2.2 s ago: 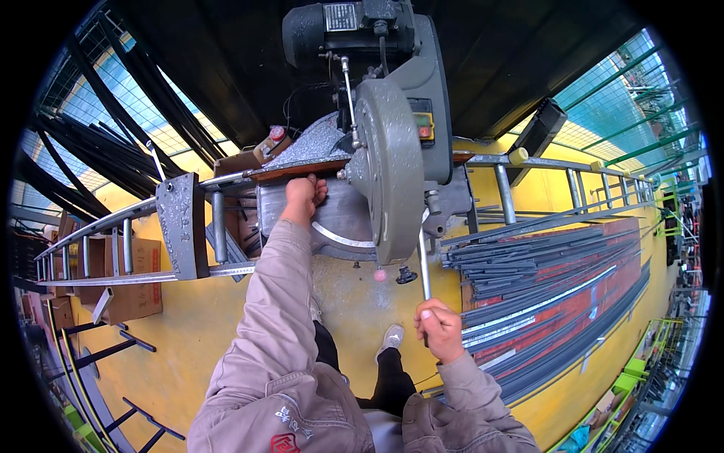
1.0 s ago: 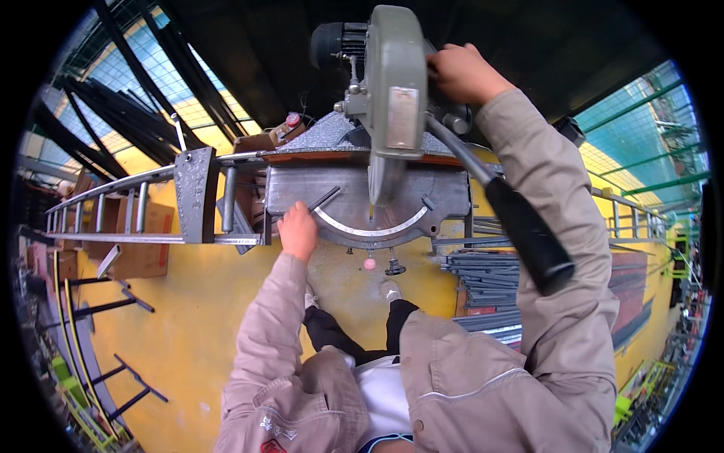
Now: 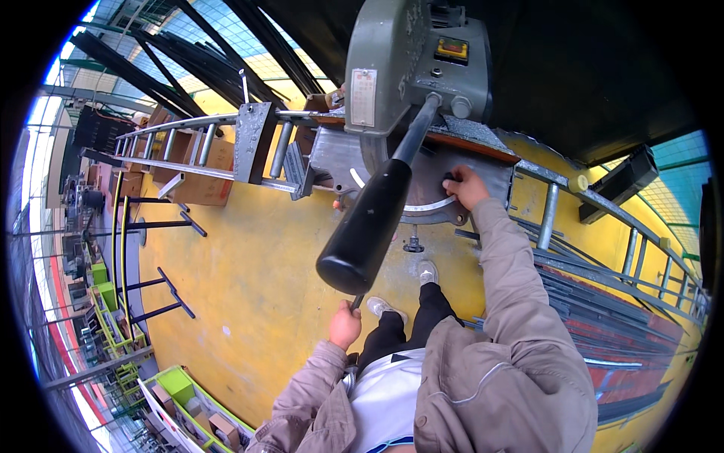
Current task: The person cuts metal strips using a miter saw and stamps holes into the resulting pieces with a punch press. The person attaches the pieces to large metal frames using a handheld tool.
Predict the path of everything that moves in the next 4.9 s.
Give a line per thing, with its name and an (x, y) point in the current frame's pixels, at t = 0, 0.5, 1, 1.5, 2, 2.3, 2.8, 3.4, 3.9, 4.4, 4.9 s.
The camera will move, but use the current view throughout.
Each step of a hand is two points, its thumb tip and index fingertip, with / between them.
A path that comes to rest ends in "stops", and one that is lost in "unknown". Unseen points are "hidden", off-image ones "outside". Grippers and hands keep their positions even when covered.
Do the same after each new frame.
long dark metal strip: (356, 304) (345, 315) (341, 331) (254, 370) (200, 373) (191, 383) (171, 384) (136, 351) (118, 276) (96, 208) hidden
bunch of short dark metal pieces: hidden hidden hidden (230, 366) (210, 361) (192, 369) (173, 374) (140, 343) hidden hidden hidden
left hand: (357, 310)/(350, 309) (346, 327)/(340, 327) (343, 343)/(340, 341) (254, 369)/(255, 366) (199, 373)/(198, 369) (190, 382)/(189, 380) (170, 385)/(169, 384) (136, 351)/(136, 348) (129, 308)/(130, 306) (123, 303)/(124, 301) (117, 289)/(119, 288)
right hand: (447, 183)/(450, 178) (424, 158)/(432, 146) (445, 187)/(453, 176) (227, 365)/(232, 366) (207, 363)/(210, 364) (192, 375)/(197, 372) (174, 380)/(178, 378) (140, 349)/(143, 347) (120, 280)/(122, 281) (97, 207)/(101, 210) (119, 266)/(121, 267)

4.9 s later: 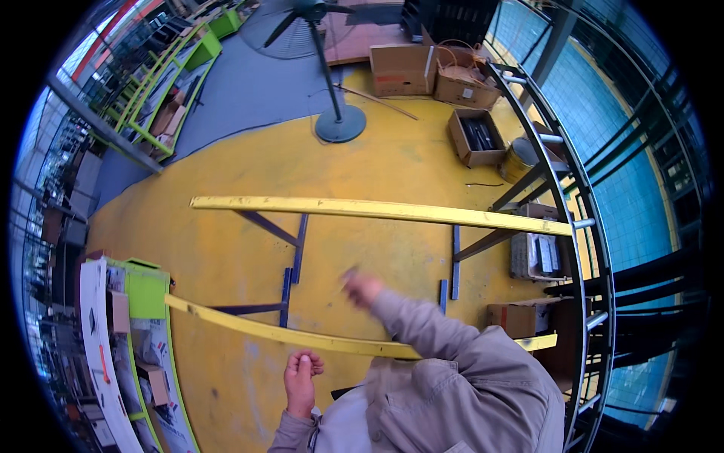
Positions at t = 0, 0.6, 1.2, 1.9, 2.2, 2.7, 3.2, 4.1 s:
left hand: (304, 357)/(309, 352) outside outside outside unknown
right hand: (346, 277)/(345, 286) outside outside outside unknown

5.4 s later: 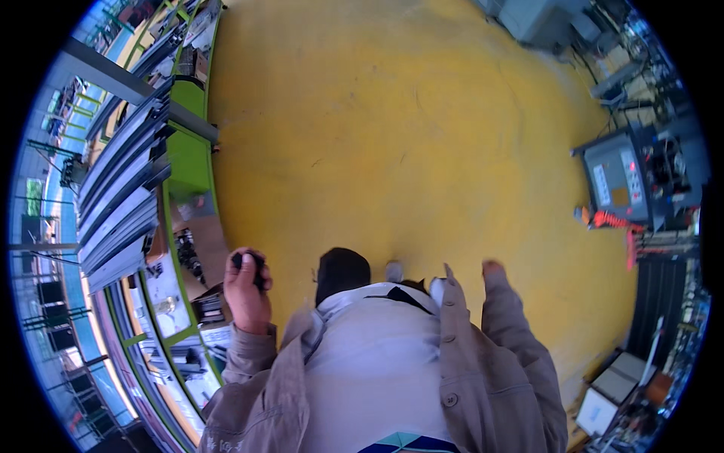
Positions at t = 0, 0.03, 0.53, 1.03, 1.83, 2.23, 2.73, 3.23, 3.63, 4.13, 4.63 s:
bunch of short dark metal pieces: (250, 267) (243, 252) (281, 17) outside outside outside outside outside outside outside outside
left hand: (250, 255)/(253, 251) (243, 239)/(246, 236) (281, 15)/(282, 15) outside outside outside outside outside outside outside outside
right hand: (484, 269)/(487, 273) (486, 234)/(487, 241) (449, 160)/(453, 166) (432, 33)/(434, 37) (429, 7)/(432, 11) outside outside outside outside outside outside

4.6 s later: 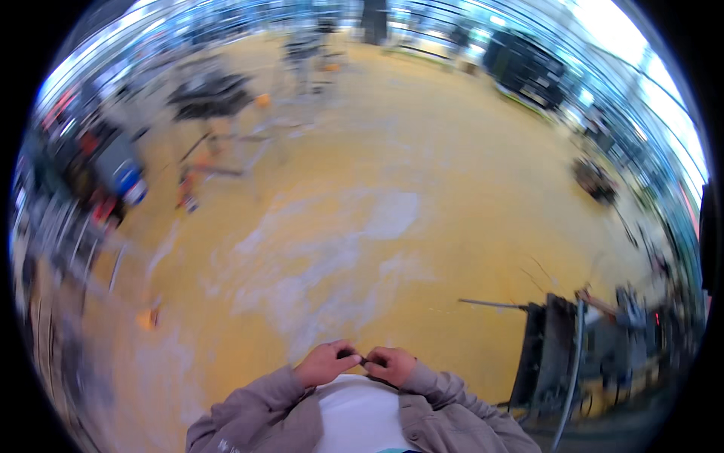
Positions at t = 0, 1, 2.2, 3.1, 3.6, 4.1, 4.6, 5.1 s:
bunch of short dark metal pieces: (350, 354) (288, 106) (222, 67) (230, 53) (252, 41) (270, 39) (285, 37) (285, 38)
short dark metal piece: hidden hidden hidden (265, 68) (277, 58) (285, 59) stops
left hand: (358, 360)/(356, 357) (287, 104)/(292, 106) (221, 67)/(222, 67) (231, 51)/(232, 52) (254, 40)/(255, 41) (273, 38)/(273, 39) (287, 37)/(287, 38) (287, 37)/(287, 39)
right hand: (369, 367)/(370, 364) (361, 146)/(366, 151) (283, 90)/(287, 92) (264, 68)/(265, 69) (276, 58)/(275, 60) (284, 59)/(284, 60) stops

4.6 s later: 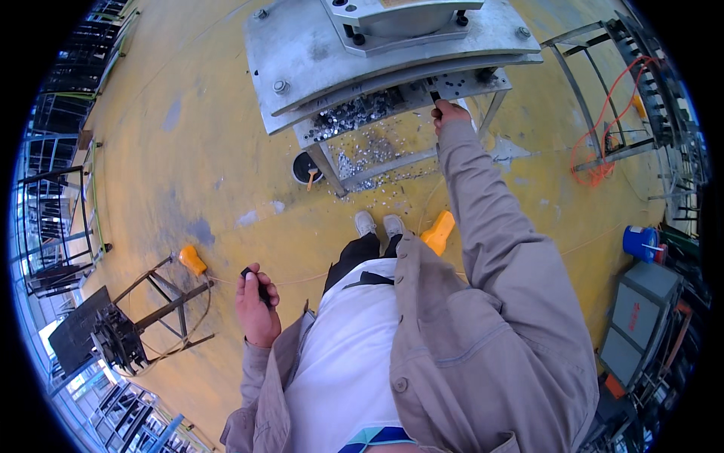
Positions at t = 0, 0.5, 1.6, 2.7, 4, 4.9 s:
bunch of short dark metal pieces: (257, 287) (259, 285) (344, 195) (393, 197) (368, 188) (357, 194)
short dark metal piece: (436, 99) (431, 90) (485, 272) (480, 194) (443, 114) (434, 100)
left hand: (249, 276)/(256, 269) (252, 271)/(259, 265) (345, 189)/(355, 190) (396, 194)/(403, 193) (370, 185)/(379, 185) (360, 193)/(368, 192)
right hand: (437, 100)/(437, 107) (431, 92)/(433, 98) (488, 266)/(486, 266) (479, 193)/(477, 197) (449, 111)/(454, 112) (434, 100)/(437, 99)

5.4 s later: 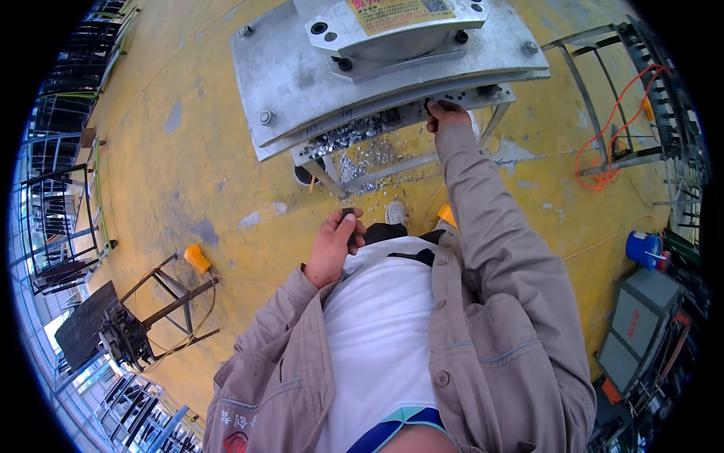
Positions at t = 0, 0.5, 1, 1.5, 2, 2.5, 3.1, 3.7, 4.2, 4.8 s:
short dark metal piece: (429, 106) (429, 107) (437, 143) (427, 108) (492, 110) (493, 47) stops
short dark metal piece: hidden hidden hidden hidden hidden (483, 121) (434, 129) (435, 119) (431, 112) (429, 109)
right hand: (430, 104)/(437, 103) (429, 111)/(436, 104) (436, 138)/(437, 135) (431, 114)/(428, 115) (490, 109)/(488, 119) (481, 120)/(484, 99) (435, 128)/(438, 117) (444, 116)/(434, 122) (433, 116)/(428, 117) (431, 110)/(428, 115)

